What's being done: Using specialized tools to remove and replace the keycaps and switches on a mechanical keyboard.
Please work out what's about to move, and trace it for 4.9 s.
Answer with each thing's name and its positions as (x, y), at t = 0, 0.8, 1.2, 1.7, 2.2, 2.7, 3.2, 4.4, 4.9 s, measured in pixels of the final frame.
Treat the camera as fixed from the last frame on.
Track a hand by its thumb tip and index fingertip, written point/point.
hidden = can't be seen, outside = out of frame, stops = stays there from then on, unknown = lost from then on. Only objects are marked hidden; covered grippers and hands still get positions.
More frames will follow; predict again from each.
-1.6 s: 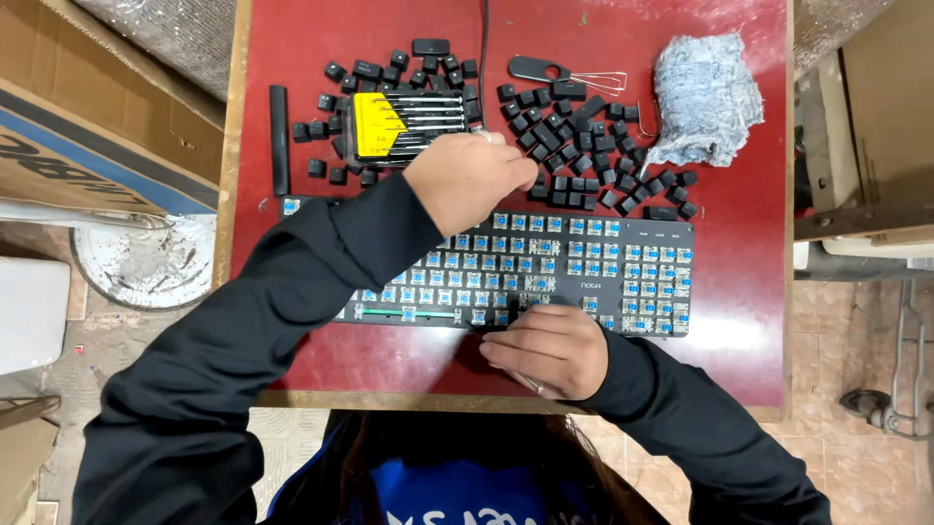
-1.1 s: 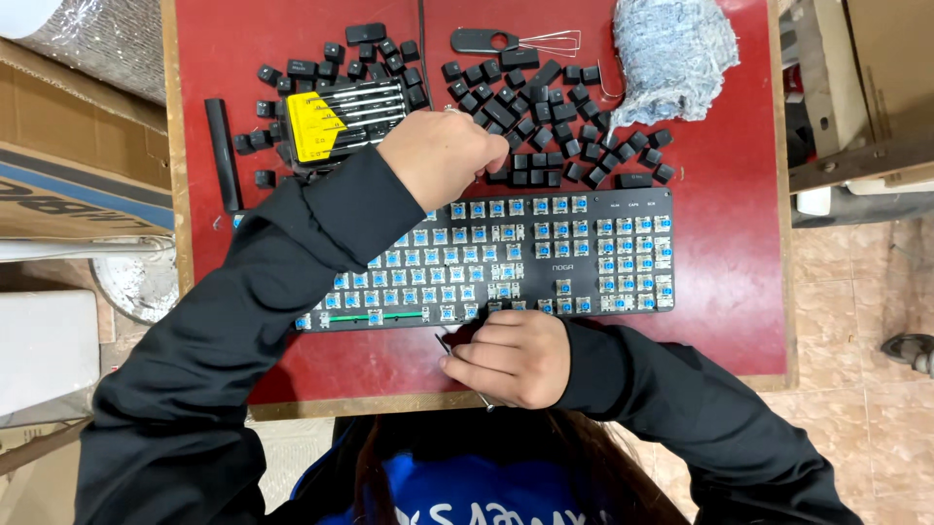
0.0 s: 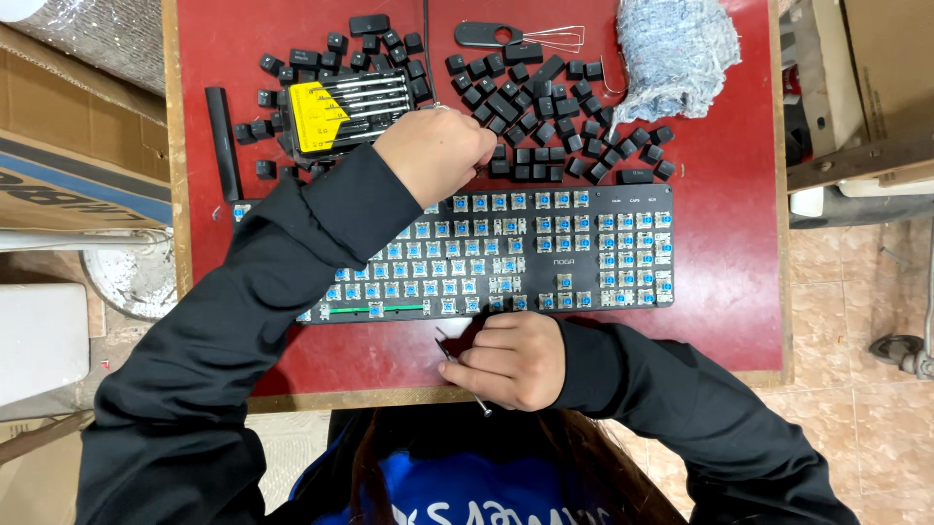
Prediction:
small silver precision screwdriver: (463, 370) (463, 372) (463, 371) (462, 371) (461, 370) (460, 371) (461, 372) (476, 217) (488, 232)
left hand: (465, 170)/(473, 164) (490, 168)/(468, 164) (478, 151)/(477, 147) (475, 150)/(482, 141) (467, 145)/(469, 152) (443, 258)/(443, 258) (449, 259)/(440, 257) (438, 250)/(434, 255) (442, 258)/(439, 261)
right hand: (464, 379)/(442, 369) (463, 374)/(439, 368) (462, 370)/(440, 366) (462, 373)/(439, 365) (463, 370)/(437, 365) (460, 378)/(439, 368) (461, 379)/(439, 370) (471, 224)/(477, 218) (482, 228)/(481, 223)

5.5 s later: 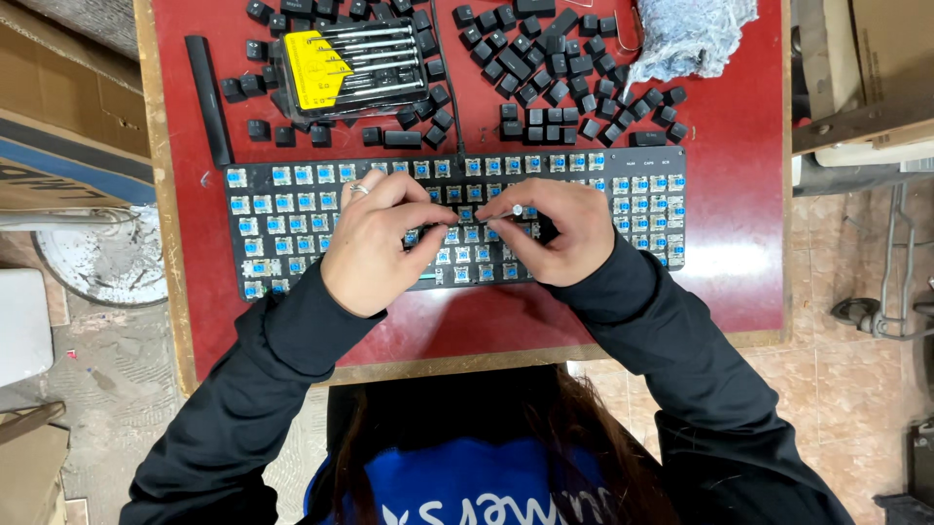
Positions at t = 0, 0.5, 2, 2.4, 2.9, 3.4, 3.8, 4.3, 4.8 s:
small silver precision screwdriver: (499, 216) (488, 218) (505, 205) (512, 199) (534, 176) (537, 172) (529, 186) (491, 231) (526, 189)
left hand: (442, 225)/(447, 226) (456, 230)/(451, 231) (462, 234)/(458, 231) (476, 230)/(465, 241) (472, 237)/(456, 229) (467, 237)/(455, 241) (472, 227)/(456, 241) (452, 220)/(439, 229) (460, 229)/(451, 237)
right hand: (489, 211)/(488, 214) (483, 216)/(480, 216) (501, 208)/(501, 205) (502, 203)/(503, 195) (520, 181)/(525, 177) (524, 178)/(530, 172) (514, 194)/(523, 188) (489, 227)/(481, 226) (514, 191)/(512, 188)

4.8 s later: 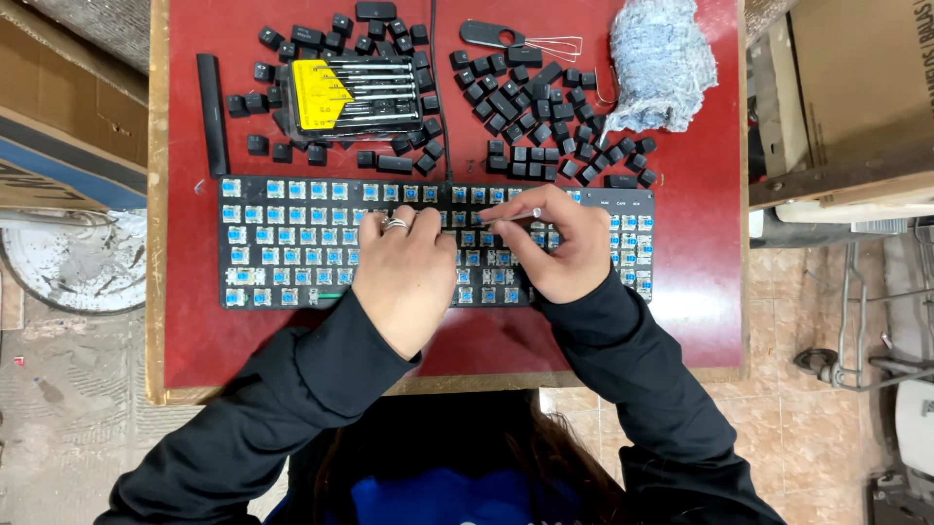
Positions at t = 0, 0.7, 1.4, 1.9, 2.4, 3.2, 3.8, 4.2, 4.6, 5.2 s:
small silver precision screwdriver: (509, 217) (524, 218) (516, 231) (506, 229) (482, 240) (461, 233) (456, 246) (456, 245) (456, 235) (454, 232)
left hand: (446, 252)/(436, 259) (448, 244)/(445, 258) (425, 241)/(422, 240) (443, 247)/(444, 246) (437, 245)/(434, 245) (430, 242)/(430, 237) (431, 242)/(430, 248) (429, 241)/(432, 247) (413, 224)/(420, 232) (458, 231)/(438, 230)
right hand: (498, 219)/(497, 215) (507, 222)/(515, 217) (499, 233)/(509, 231) (492, 230)/(496, 226) (479, 239)/(473, 233) (461, 237)/(461, 234) (457, 245)/(449, 243) (455, 246)/(447, 244) (455, 238)/(447, 236) (451, 235)/(448, 235)

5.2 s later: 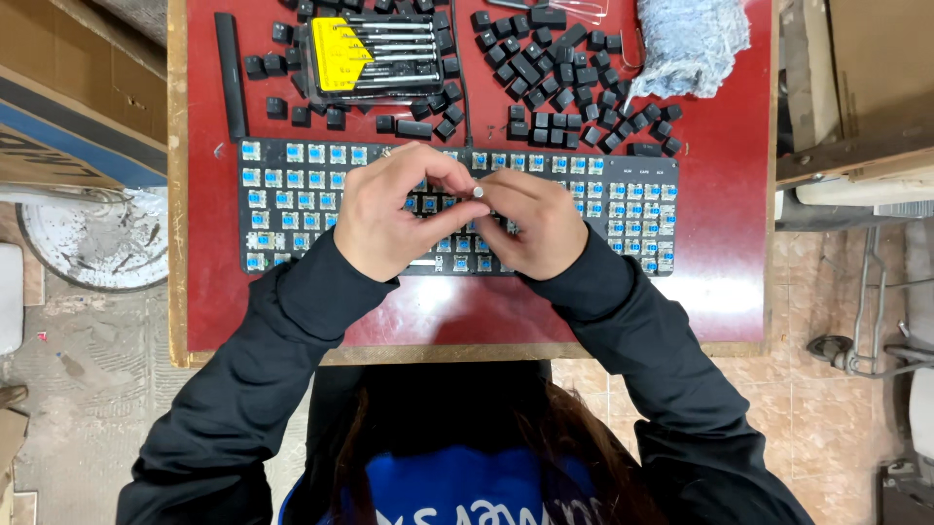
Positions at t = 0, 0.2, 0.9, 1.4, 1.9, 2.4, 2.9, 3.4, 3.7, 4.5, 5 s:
small silver precision screwdriver: (476, 194) (473, 197) (469, 200) (474, 202) (466, 196) (472, 198) (478, 205) (476, 204) (638, 185) (796, 224) (814, 225)
left hand: (480, 193)/(461, 190) (485, 193)/(474, 185) (479, 208)/(464, 179) (484, 212)/(465, 183) (478, 205)/(441, 188) (477, 208)/(448, 212) (485, 214)/(446, 205) (475, 203)/(444, 222) (459, 168)/(450, 152) (484, 119)/(476, 134) (467, 124)/(466, 141)
right hand: (471, 199)/(469, 200) (471, 199)/(470, 205) (447, 206)/(477, 212) (447, 205)/(477, 212) (448, 203)/(474, 208) (462, 202)/(471, 207) (455, 209)/(482, 211) (462, 205)/(480, 216) (582, 186)/(585, 178) (806, 229)/(774, 201) (828, 227)/(799, 205)

